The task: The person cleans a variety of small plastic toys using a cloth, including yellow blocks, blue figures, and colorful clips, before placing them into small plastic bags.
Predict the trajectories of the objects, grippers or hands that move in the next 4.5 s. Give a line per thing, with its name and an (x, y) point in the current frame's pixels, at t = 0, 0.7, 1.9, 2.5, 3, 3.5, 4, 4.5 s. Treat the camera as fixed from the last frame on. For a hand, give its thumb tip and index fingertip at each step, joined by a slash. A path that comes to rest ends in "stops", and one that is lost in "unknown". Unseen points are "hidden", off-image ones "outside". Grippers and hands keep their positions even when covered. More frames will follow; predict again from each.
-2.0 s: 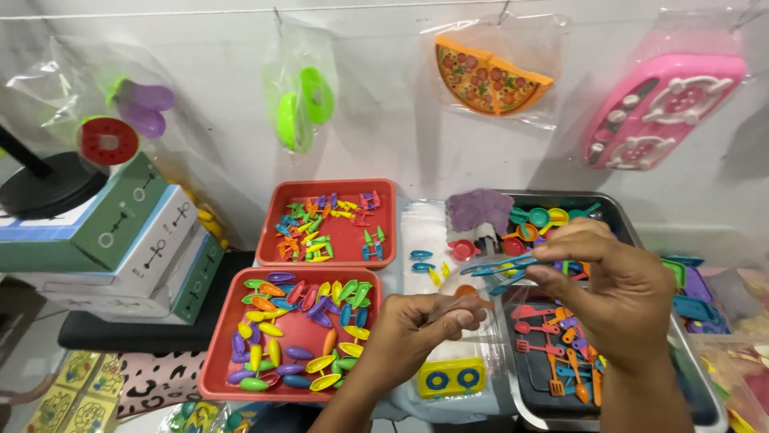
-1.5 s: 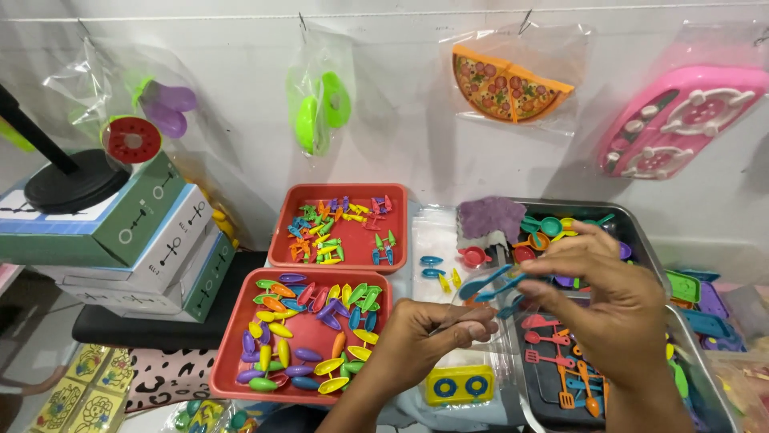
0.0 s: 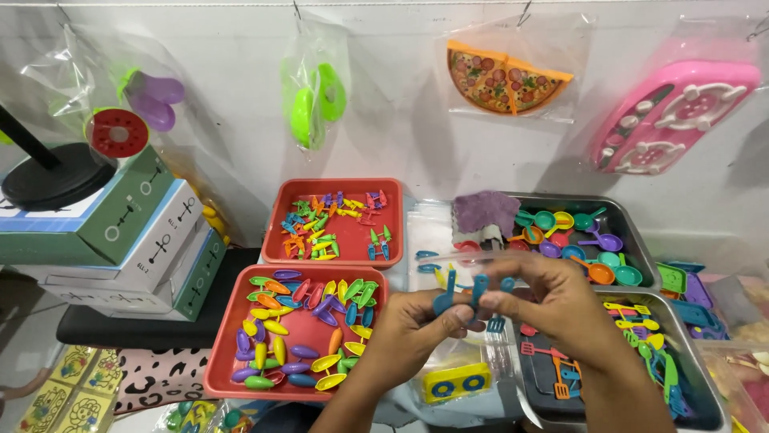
clear plastic bag: (463, 325) (495, 285) (519, 247) (492, 292) stops
yellow toy stove with blue burners: (457, 384) (479, 351) (474, 342) (467, 348) (465, 342) stops
bunch of blue toy utensils: (473, 301) (489, 312) (488, 289) (485, 301) (477, 299) (475, 302) (470, 298) (470, 297)
left hand: (466, 314)/(477, 309) (480, 340)/(480, 346) (474, 360)/(478, 337) (468, 362)/(465, 346) (466, 353)/(468, 336) (461, 354)/(459, 339) (464, 349)/(463, 334) (465, 349)/(461, 336)
right hand: (489, 306)/(485, 283) (516, 295)/(507, 260) (499, 288)/(497, 270) (514, 272)/(508, 251) (503, 292)/(505, 276) (508, 294)/(506, 275) (516, 288)/(519, 269) (493, 303)/(487, 264)

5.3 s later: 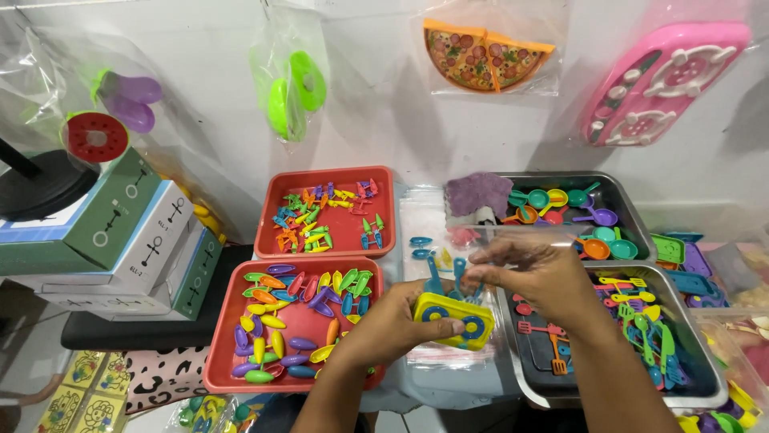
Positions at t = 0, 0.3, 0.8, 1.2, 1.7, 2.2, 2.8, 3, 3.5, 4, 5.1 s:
clear plastic bag: (475, 279) (474, 269) (475, 275) (478, 273) (469, 278) (467, 272) (457, 270) (456, 274) (458, 273) (460, 272) (418, 289)
yellow toy stove with blue burners: (454, 321) (449, 315) (455, 319) (456, 321) (454, 316) (453, 314) (450, 308) (451, 311) (454, 311) (456, 313) (431, 337)
bunch of blue toy utensils: (454, 280) (457, 279) (455, 281) (456, 282) (451, 282) (454, 280) (451, 274) (447, 278) (446, 280) (445, 282) (430, 316)
left hand: (456, 331)/(457, 313) (452, 324)/(456, 304) (457, 329)/(459, 308) (458, 331)/(467, 301) (454, 329)/(459, 304) (455, 327)/(462, 299) (451, 324)/(458, 300) (452, 327)/(460, 301) (455, 324)/(456, 307) (458, 324)/(466, 301) (414, 262)/(419, 246)
right hand: (476, 276)/(476, 264) (502, 253)/(496, 239) (484, 280)/(484, 269) (479, 291)/(467, 244) (463, 280)/(462, 268) (471, 274)/(464, 264) (472, 273)/(467, 258) (476, 277)/(471, 258) (463, 288)/(460, 272) (462, 287)/(450, 269) (472, 333)/(459, 304)

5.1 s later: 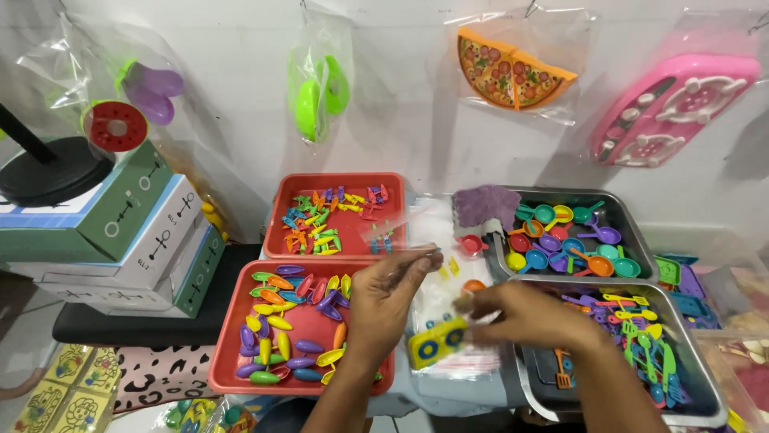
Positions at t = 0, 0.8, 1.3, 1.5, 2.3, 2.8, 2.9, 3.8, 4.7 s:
clear plastic bag: (427, 295) (418, 279) (417, 283) (416, 283) (480, 349) (455, 319) (456, 321) (460, 329) (462, 329)
yellow toy stove with blue burners: (439, 343) (422, 336) (420, 336) (420, 339) (439, 372) (452, 396) (451, 393) (456, 396) (458, 393)
bunch of blue toy utensils: (437, 321) (418, 314) (416, 312) (414, 315) (433, 350) (446, 373) (445, 372) (452, 377) (456, 374)
small yellow two-piece toy vegetable: (448, 269) (448, 269) (464, 285) (474, 295) (528, 349) (506, 257) (498, 258) (491, 267) (475, 289)
left hand: (427, 267)/(432, 252) (431, 264)/(434, 251) (421, 262)/(425, 251) (419, 262)/(424, 250) (473, 355)/(490, 336) (451, 288)/(459, 277) (454, 297)/(463, 283) (465, 314)/(472, 296) (472, 313)/(479, 310)
right hand: (476, 341)/(464, 312) (462, 283)/(455, 257) (462, 288)/(452, 271) (462, 278)/(454, 258) (561, 360)/(565, 338) (530, 269)/(525, 254) (522, 267)/(521, 250) (511, 276)/(505, 261) (497, 289)/(486, 279)

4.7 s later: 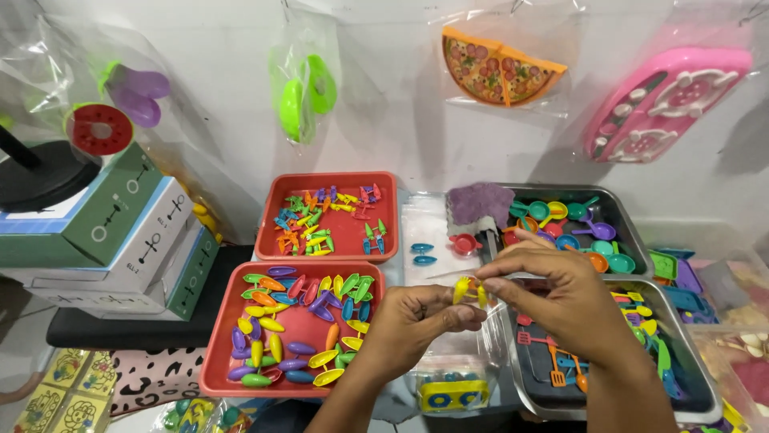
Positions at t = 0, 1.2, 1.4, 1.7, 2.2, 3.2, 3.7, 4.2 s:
clear plastic bag: (457, 331) (465, 298) (465, 292) (468, 282) (467, 275) (486, 235) (473, 240) (495, 225)
yellow toy stove with blue burners: (454, 396) (459, 365) (461, 361) (464, 353) (468, 343) (461, 332) (464, 327) (469, 321)
bunch of blue toy utensils: (452, 376) (457, 350) (457, 348) hidden hidden (452, 303) hidden hidden
small yellow two-piece toy vegetable: (470, 291) (486, 260) (480, 282) (480, 291) (478, 303) (466, 298) (464, 304) (474, 307)
left hand: (467, 315)/(474, 312) (471, 328)/(485, 313) (469, 325)/(483, 312) (472, 325)/(485, 307) (469, 330)/(479, 329) (464, 351)/(472, 296) (450, 344)/(466, 315) (458, 340)/(472, 305)
right hand: (492, 291)/(480, 281) (499, 270)/(497, 248) (501, 270)/(492, 233) (493, 280)/(485, 269) (488, 288)/(472, 255) (487, 289)/(478, 282) (480, 297)/(468, 283) (487, 293)/(476, 265)

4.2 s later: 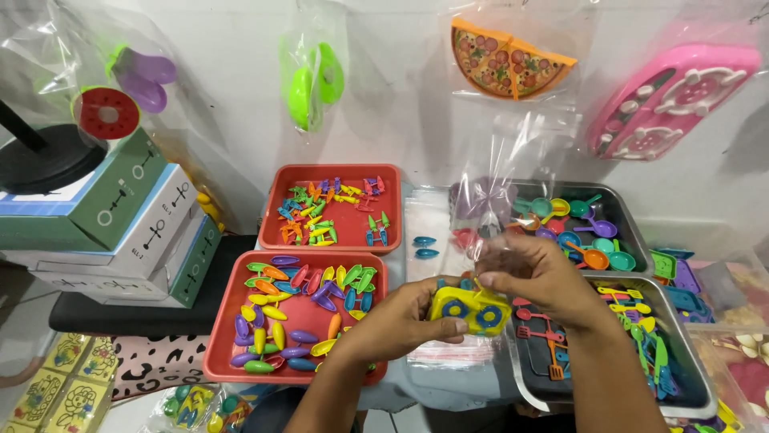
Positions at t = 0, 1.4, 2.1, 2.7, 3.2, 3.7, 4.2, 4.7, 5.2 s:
clear plastic bag: (499, 216) (486, 204) (480, 205) (484, 205) (485, 207) (487, 208) (490, 201) (438, 260) (439, 261)
yellow toy stove with blue burners: (471, 312) (463, 291) (457, 283) (462, 288) (466, 290) (469, 290) (470, 288) (458, 323) (441, 327)
bunch of blue toy utensils: hidden (458, 264) (452, 257) hidden hidden hidden (464, 261) (448, 304) (433, 308)
small yellow two-piece toy vegetable: (476, 298) (440, 286) (445, 276) (442, 283) (446, 283) (451, 288) (450, 286) (442, 324) (426, 332)
left hand: (460, 330)/(473, 296) (458, 308)/(459, 291) (443, 289)/(452, 280) (458, 304)/(461, 286) (456, 305)/(465, 291) (442, 296)/(465, 288) (454, 285)/(467, 287) (433, 259)/(439, 232) (423, 247)/(433, 222)
right hand: (489, 284)/(479, 257) (491, 261)/(487, 222) (472, 278)/(464, 253) (467, 284)/(465, 266) (468, 274)/(465, 261) (466, 278)/(465, 260) (483, 253)/(475, 246) (465, 307)/(456, 300) (485, 281)/(473, 260)

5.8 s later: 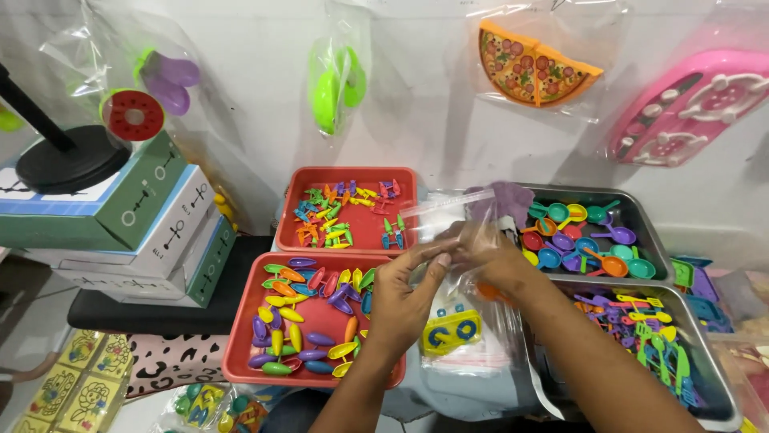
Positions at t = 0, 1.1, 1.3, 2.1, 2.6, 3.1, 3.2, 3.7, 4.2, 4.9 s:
clear plastic bag: (451, 271) (520, 339) (500, 346) (476, 318) (479, 323) (473, 329) (475, 330) (478, 327) (472, 286) (538, 258)
yellow toy stove with blue burners: (452, 332) (481, 387) (487, 399) (471, 390) (472, 389) (469, 390) (469, 392) (475, 389) (466, 354) (481, 331)
bunch of blue toy utensils: (445, 312) hidden hidden (467, 369) (470, 368) (465, 371) (466, 370) (470, 368) (463, 335) (482, 308)
small yellow two-piece toy vegetable: (439, 338) hidden hidden (462, 392) (465, 390) (461, 392) (462, 393) (467, 391) (458, 357) hidden
small blue two-piece toy vegetable: hidden (572, 346) (550, 328) (508, 257) (489, 272) (505, 286) (504, 287) (494, 277) (493, 273) (559, 259)
left hand: (450, 258)/(463, 245) (531, 361)/(543, 351) (515, 344)/(527, 335) (483, 298)/(484, 287) (484, 298)/(482, 293) (492, 310)/(491, 294) (492, 313)/(493, 306) (481, 288)/(487, 272) (473, 305)/(459, 229) (483, 330)/(488, 309)
right hand: (451, 255)/(434, 259) (594, 356)/(586, 336) (577, 333)/(567, 317) (527, 264)/(521, 249) (509, 276)/(500, 262) (528, 290)/(515, 285) (524, 292)/(511, 283) (510, 288)/(502, 262) (487, 315)/(480, 307) (582, 245)/(557, 228)

